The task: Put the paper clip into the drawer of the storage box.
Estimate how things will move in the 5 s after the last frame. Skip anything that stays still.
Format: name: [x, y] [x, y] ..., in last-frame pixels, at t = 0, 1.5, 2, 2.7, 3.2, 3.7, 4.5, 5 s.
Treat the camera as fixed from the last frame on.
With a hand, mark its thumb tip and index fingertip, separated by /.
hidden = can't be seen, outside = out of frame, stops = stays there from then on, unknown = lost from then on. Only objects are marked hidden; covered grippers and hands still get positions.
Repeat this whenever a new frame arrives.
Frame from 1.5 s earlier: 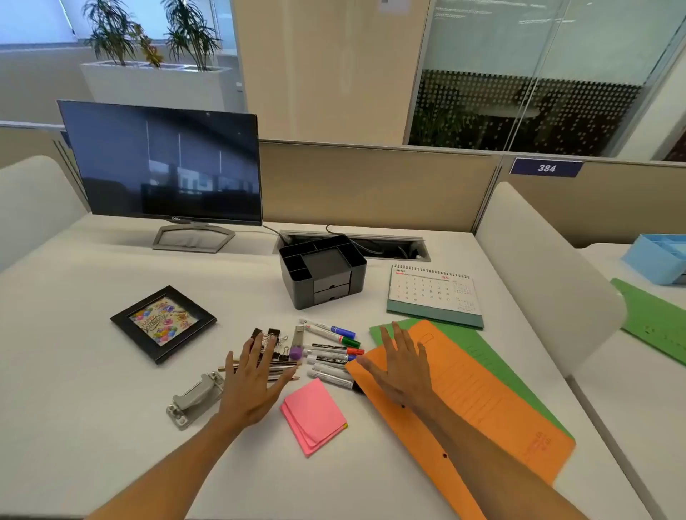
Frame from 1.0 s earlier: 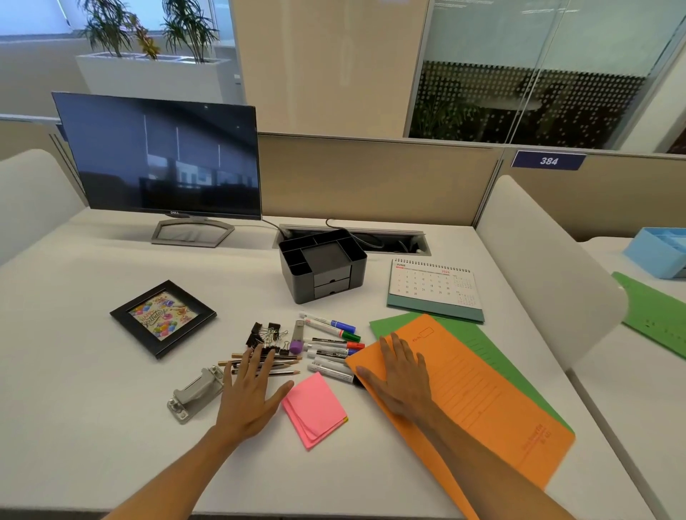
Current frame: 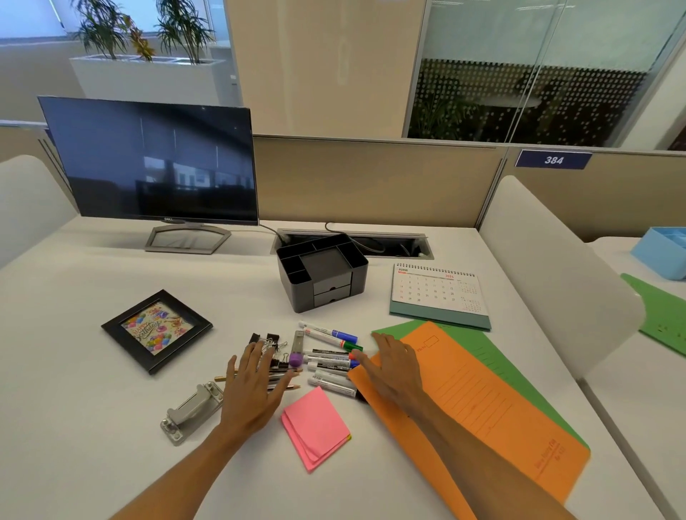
clear plastic drawer: [332, 283] [332, 283] [333, 278] [337, 279] [343, 289] [351, 300] [346, 307] [343, 309]
left hand: [289, 368]/[272, 352] [313, 303]/[305, 279] [307, 301]/[306, 275] [304, 299]/[307, 269] [305, 303]/[307, 271] [308, 304]/[308, 274] [309, 319]/[304, 285] [303, 325]/[294, 294]
right hand: [354, 348]/[372, 334] [329, 302]/[332, 298] [327, 286]/[327, 290] [334, 282]/[334, 292] [342, 303]/[363, 302] [347, 308]/[370, 311] [354, 314]/[367, 319] [366, 310]/[373, 312]

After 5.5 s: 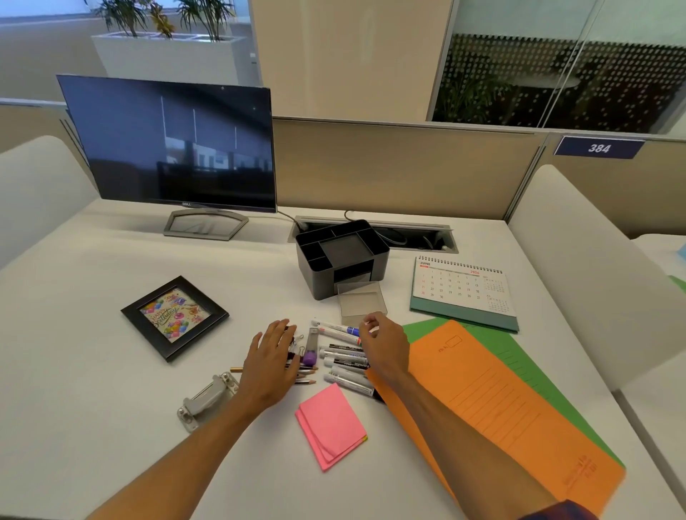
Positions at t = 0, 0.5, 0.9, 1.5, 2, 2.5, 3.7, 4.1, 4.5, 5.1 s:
left hand: [297, 355]/[293, 328] [286, 392]/[281, 364] [274, 403]/[268, 381] [268, 406]/[249, 372] [268, 407]/[262, 394] [267, 411]/[261, 391] [270, 408]/[259, 372] stops
right hand: [363, 324]/[362, 325] [316, 352]/[319, 340] [300, 357]/[300, 341] [295, 355]/[299, 347] [299, 353]/[300, 347] [302, 358]/[297, 348] [341, 302]/[346, 294] [282, 346]/[285, 335] [282, 351]/[286, 345] [289, 347]/[291, 347]

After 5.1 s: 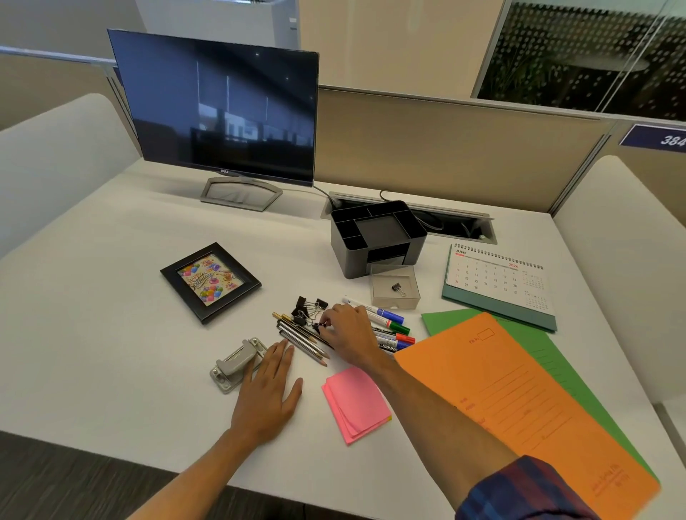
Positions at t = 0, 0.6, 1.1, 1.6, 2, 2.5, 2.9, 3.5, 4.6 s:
small black binder clip: [317, 326] [319, 330] [354, 291] [390, 286] [380, 300] stops
small black binder clip: hidden hidden [322, 330] [322, 330] [322, 330] [324, 329] [360, 288] [378, 291] [379, 289]
right hand: [320, 322]/[321, 322] [314, 330]/[322, 323] [350, 296]/[356, 291] [381, 289]/[387, 283] [330, 324]/[328, 310] [321, 335]/[318, 326] [357, 288]/[359, 286] [366, 291]/[368, 284] [321, 320]/[325, 312]

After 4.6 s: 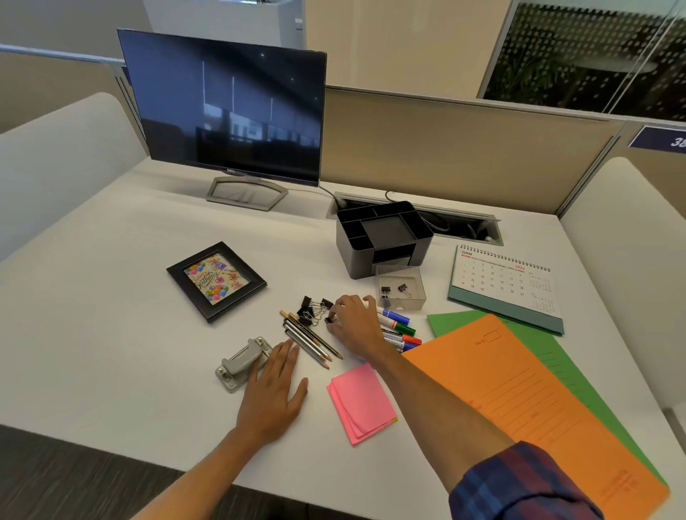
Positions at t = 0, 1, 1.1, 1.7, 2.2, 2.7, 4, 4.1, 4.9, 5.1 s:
small black binder clip: [330, 318] [393, 279] [393, 279] [393, 279] [393, 279] [393, 279] [393, 279] [393, 279] hidden hidden
black binder clip: [304, 321] [304, 321] [304, 321] [309, 322] [329, 304] [392, 283] [401, 294] [401, 294] hidden hidden
black binder clip: hidden [308, 312] [308, 312] [308, 312] [308, 312] [308, 312] [316, 314] [318, 315] [391, 285] [394, 280]
right hand: [327, 320]/[330, 312] [351, 293]/[355, 281] [338, 300]/[341, 288] [310, 321]/[301, 315] [331, 298]/[329, 297] [403, 282]/[397, 278] [318, 316]/[318, 315] [318, 317]/[319, 318] [385, 287]/[381, 289] [399, 284]/[398, 285]

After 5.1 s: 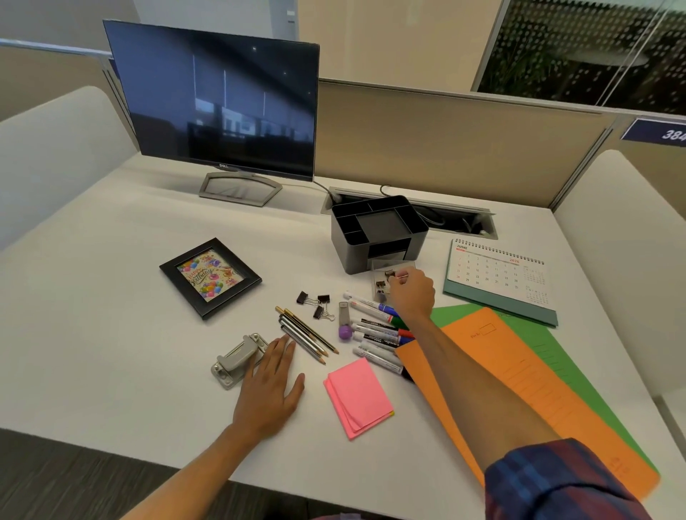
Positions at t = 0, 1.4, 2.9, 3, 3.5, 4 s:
black binder clip: [324, 299] hidden [325, 302] [325, 301] [327, 298] [388, 263]
right hand: [394, 278]/[394, 279] [316, 310]/[319, 304] [323, 305]/[325, 293] [322, 307]/[325, 294] [322, 300]/[326, 292] [383, 269]/[387, 263]

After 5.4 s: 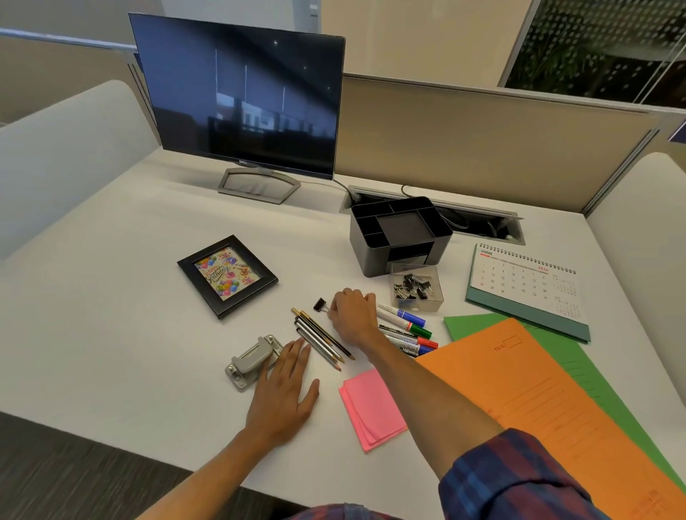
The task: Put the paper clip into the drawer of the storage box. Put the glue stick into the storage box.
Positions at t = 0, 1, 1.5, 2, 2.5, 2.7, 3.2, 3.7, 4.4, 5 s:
black binder clip: [320, 305] [354, 293] [410, 279] hidden hidden hidden hidden hidden hidden hidden
left hand: [315, 380]/[306, 342] [315, 381]/[306, 341] [316, 380]/[306, 346] [317, 380]/[308, 355] [314, 378]/[308, 358] [320, 369]/[320, 349] [357, 324]/[355, 303] [375, 275]/[364, 243] [365, 234]/[360, 238] [366, 224]/[365, 222]
right hand: [331, 304]/[334, 303] [355, 299]/[360, 304] [421, 281]/[419, 276] [426, 295]/[429, 291] [428, 296]/[433, 296] [430, 296]/[436, 299] [441, 284]/[448, 283] [438, 253]/[452, 230] [442, 235]/[439, 232] [445, 238]/[443, 241]

